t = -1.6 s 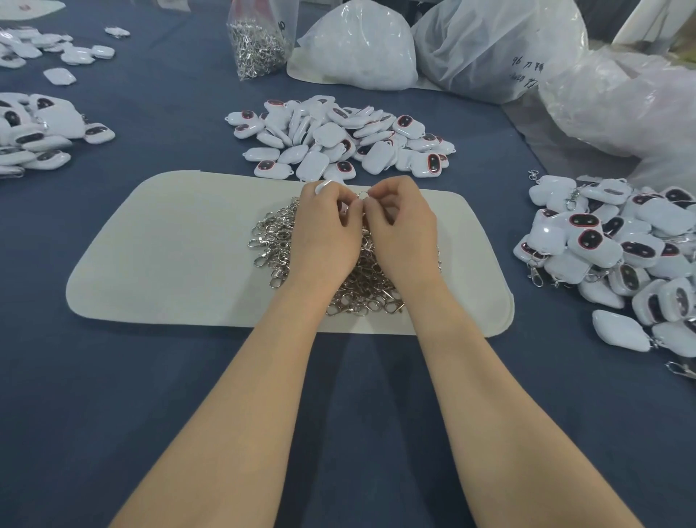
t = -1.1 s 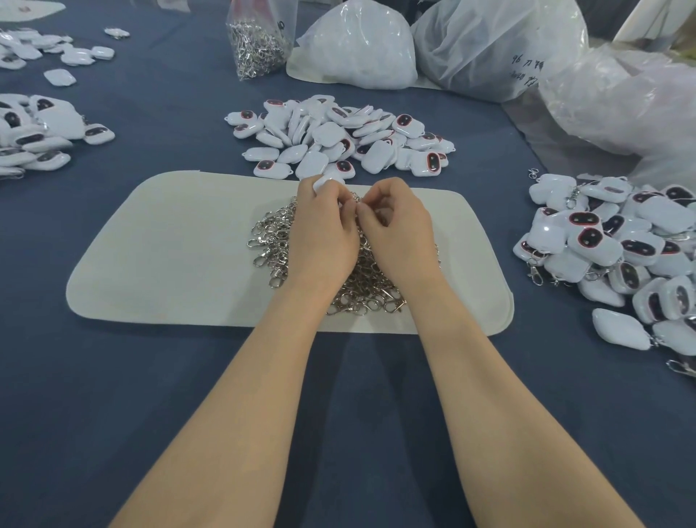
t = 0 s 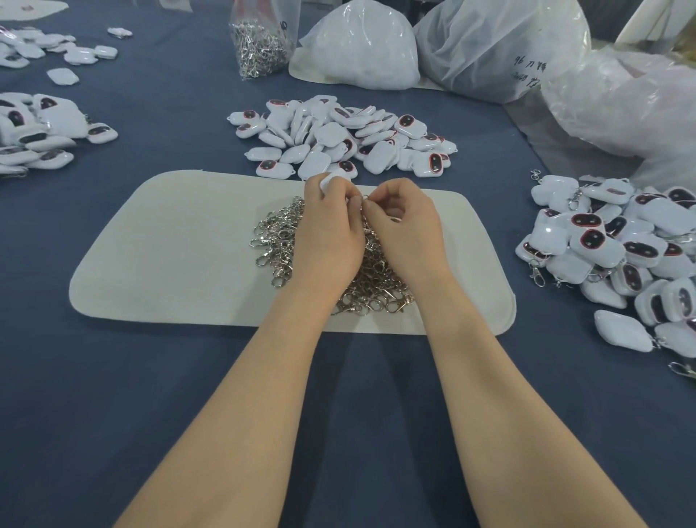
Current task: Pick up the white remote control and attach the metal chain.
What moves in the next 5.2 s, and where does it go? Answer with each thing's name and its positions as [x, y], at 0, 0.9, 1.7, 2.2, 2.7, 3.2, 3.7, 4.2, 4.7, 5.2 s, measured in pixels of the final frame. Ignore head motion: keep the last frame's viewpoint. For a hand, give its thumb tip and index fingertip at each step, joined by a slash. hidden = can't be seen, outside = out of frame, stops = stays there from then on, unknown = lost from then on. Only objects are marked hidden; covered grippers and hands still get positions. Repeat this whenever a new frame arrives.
white remote control: [334, 184] [335, 187] [336, 183] [335, 184] [333, 185] [338, 187] [334, 182] [334, 187] [357, 200] [355, 201]
metal keychain clasp: [367, 200] [368, 200] [367, 200] [366, 199] [366, 201] [370, 199] [367, 197] [368, 199] [384, 202] [382, 202]
left hand: [352, 195]/[352, 196] [355, 200]/[360, 198] [352, 198]/[356, 197] [354, 198]/[360, 195] [349, 195]/[355, 197] [358, 201]/[365, 195] [354, 195]/[357, 196] [355, 197]/[360, 198] [369, 198]/[357, 178] [364, 200]/[352, 182]
right hand: [364, 203]/[368, 198] [369, 201]/[372, 196] [369, 206]/[372, 201] [367, 204]/[370, 201] [366, 204]/[367, 196] [373, 200]/[380, 195] [366, 199]/[372, 194] [369, 202]/[373, 199] [389, 205]/[387, 198] [387, 204]/[387, 199]

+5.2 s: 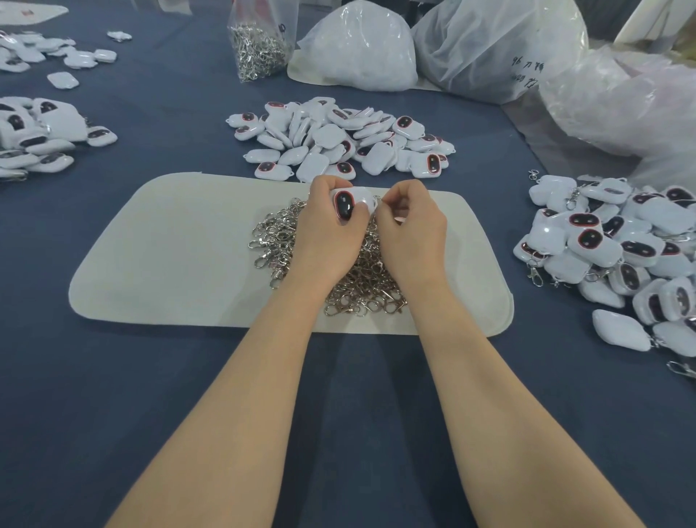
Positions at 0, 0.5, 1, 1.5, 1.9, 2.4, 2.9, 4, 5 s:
white remote control: [352, 202] [346, 204] [346, 202] [348, 204] [350, 200] [344, 197] [342, 186] [344, 197] [336, 181]
metal keychain clasp: [380, 202] [369, 204] [368, 192] [369, 193] [370, 209] [364, 187] [363, 205] [365, 187] [359, 202]
left hand: [362, 201]/[350, 183] [356, 202]/[344, 189] [350, 197]/[350, 199] [346, 193]/[348, 193] [363, 195]/[369, 176] [339, 190]/[349, 191] [351, 179]/[348, 174] [333, 183]/[340, 187] [339, 172]/[346, 156]
right hand: [385, 205]/[384, 200] [380, 210]/[374, 209] [371, 194]/[365, 191] [374, 188]/[371, 194] [370, 209]/[365, 212] [367, 184]/[366, 186] [361, 203]/[363, 213] [365, 183]/[367, 189] [358, 198]/[360, 206]

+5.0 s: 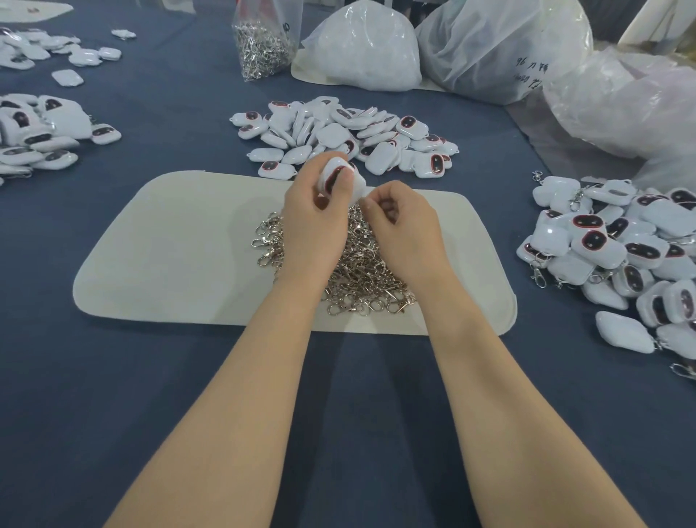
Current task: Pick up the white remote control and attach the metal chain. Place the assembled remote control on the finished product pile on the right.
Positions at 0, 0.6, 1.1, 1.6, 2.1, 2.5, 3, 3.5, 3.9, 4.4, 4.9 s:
white remote control: [340, 181] [354, 192] [542, 188] [580, 210] [618, 231] stops
metal keychain clasp: [362, 201] [476, 204] [575, 205] hidden hidden hidden hidden hidden hidden hidden hidden
white remote control: hidden hidden hidden hidden hidden hidden hidden hidden hidden [379, 239] [315, 186]
handful of white remote controls: [355, 142] [355, 142] [355, 142] [355, 142] [355, 142] [360, 142] [359, 179] [365, 191] stops
left hand: [343, 171]/[350, 156] [356, 178]/[346, 179] [528, 192]/[525, 188] [617, 182]/[629, 217] [386, 147]/[378, 150] [345, 99]/[340, 101] [360, 143]/[350, 172] [356, 164]/[361, 162] [375, 201]/[382, 183] [380, 241]/[377, 216] [310, 183]/[322, 170]
right hand: [362, 198]/[364, 205] [364, 194]/[362, 198] [569, 181]/[565, 181] [626, 203]/[647, 191] [390, 163]/[388, 145] [362, 120]/[370, 96] [373, 166]/[368, 146] [378, 199]/[388, 174] [404, 203]/[401, 186] [396, 204]/[390, 213] [345, 240]/[357, 227]

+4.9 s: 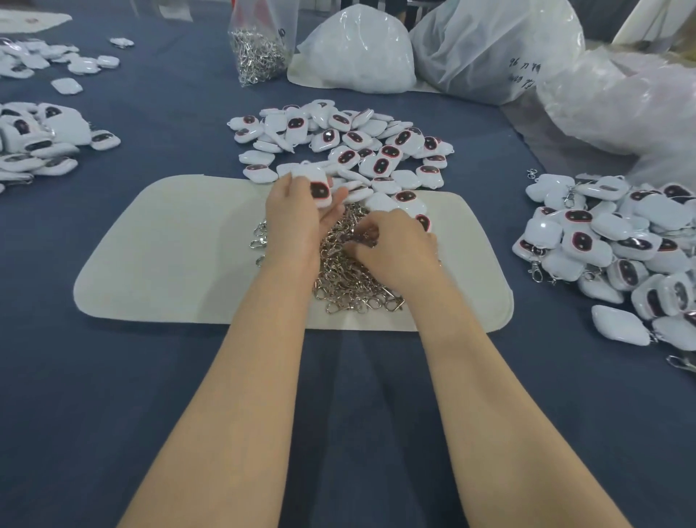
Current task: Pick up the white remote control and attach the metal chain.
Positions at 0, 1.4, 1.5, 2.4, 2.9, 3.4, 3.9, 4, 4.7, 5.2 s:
white remote control: [312, 187] [342, 202] [341, 202] [337, 203] [346, 204] [351, 206] [351, 204] [350, 204] stops
left hand: [307, 184]/[318, 171] [363, 194]/[363, 196] [363, 193]/[364, 196] [356, 197]/[365, 198] [356, 196]/[366, 196] [356, 196]/[366, 197] [353, 196]/[366, 202] [352, 196]/[366, 201] [351, 193]/[365, 192] [357, 190]/[365, 191]
right hand: [343, 240]/[354, 227] [382, 200]/[377, 189] [382, 201]/[376, 192] [367, 199]/[367, 198] [373, 201]/[372, 197] [374, 201]/[377, 199] [371, 200]/[372, 201] [370, 202]/[371, 201] [374, 203]/[371, 202] [366, 204]/[368, 201]

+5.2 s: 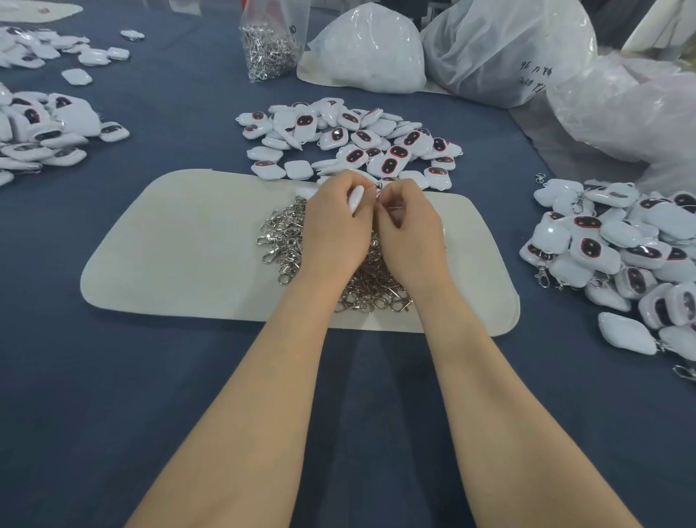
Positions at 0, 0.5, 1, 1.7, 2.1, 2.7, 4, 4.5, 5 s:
white remote control: [356, 198] [359, 203] [357, 206] [357, 205] [355, 207] [362, 208] [379, 209] [371, 208] [366, 210]
metal keychain clasp: [378, 192] [374, 194] [382, 199] [377, 199] [376, 202] [395, 205] [404, 203] [394, 204] [386, 205]
left hand: [366, 189]/[374, 190] [365, 192]/[368, 195] [373, 197]/[376, 198] [363, 194]/[370, 201] [361, 198]/[370, 204] [379, 209]/[372, 201] [386, 202]/[384, 195] [385, 203]/[387, 192] [377, 204]/[379, 196]
right hand: [375, 203]/[377, 200] [381, 200]/[372, 193] [390, 196]/[387, 188] [379, 205]/[382, 196] [380, 209]/[380, 205] [404, 207]/[401, 202] [412, 208]/[411, 201] [403, 208]/[401, 202] [393, 209]/[391, 205]

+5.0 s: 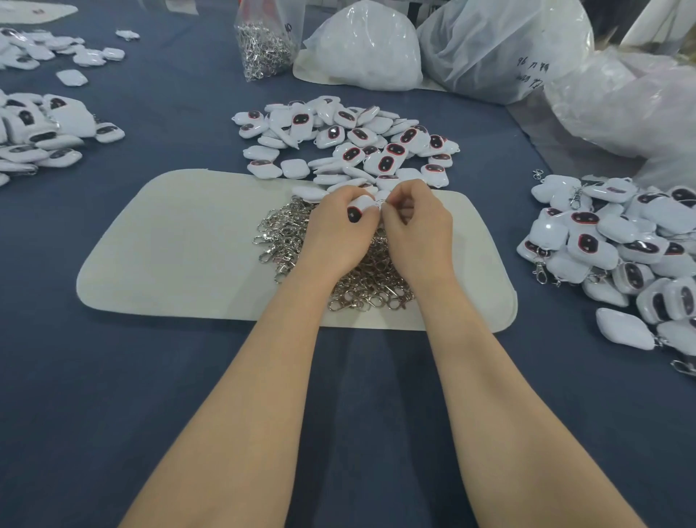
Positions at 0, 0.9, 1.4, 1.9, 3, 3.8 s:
white remote control: [362, 208] [357, 199] [367, 198] [345, 190] [359, 197] [357, 195]
metal keychain clasp: [383, 202] [378, 177] [387, 179] [370, 190] [382, 185] [375, 181]
left hand: [374, 201]/[375, 194] [362, 189]/[378, 191] [369, 187]/[373, 191] [355, 179]/[357, 172] [358, 189]/[365, 188] [356, 188]/[364, 189]
right hand: [390, 206]/[387, 202] [380, 183]/[373, 178] [393, 176]/[388, 170] [380, 196]/[372, 198] [383, 188]/[369, 173] [379, 178]/[378, 177]

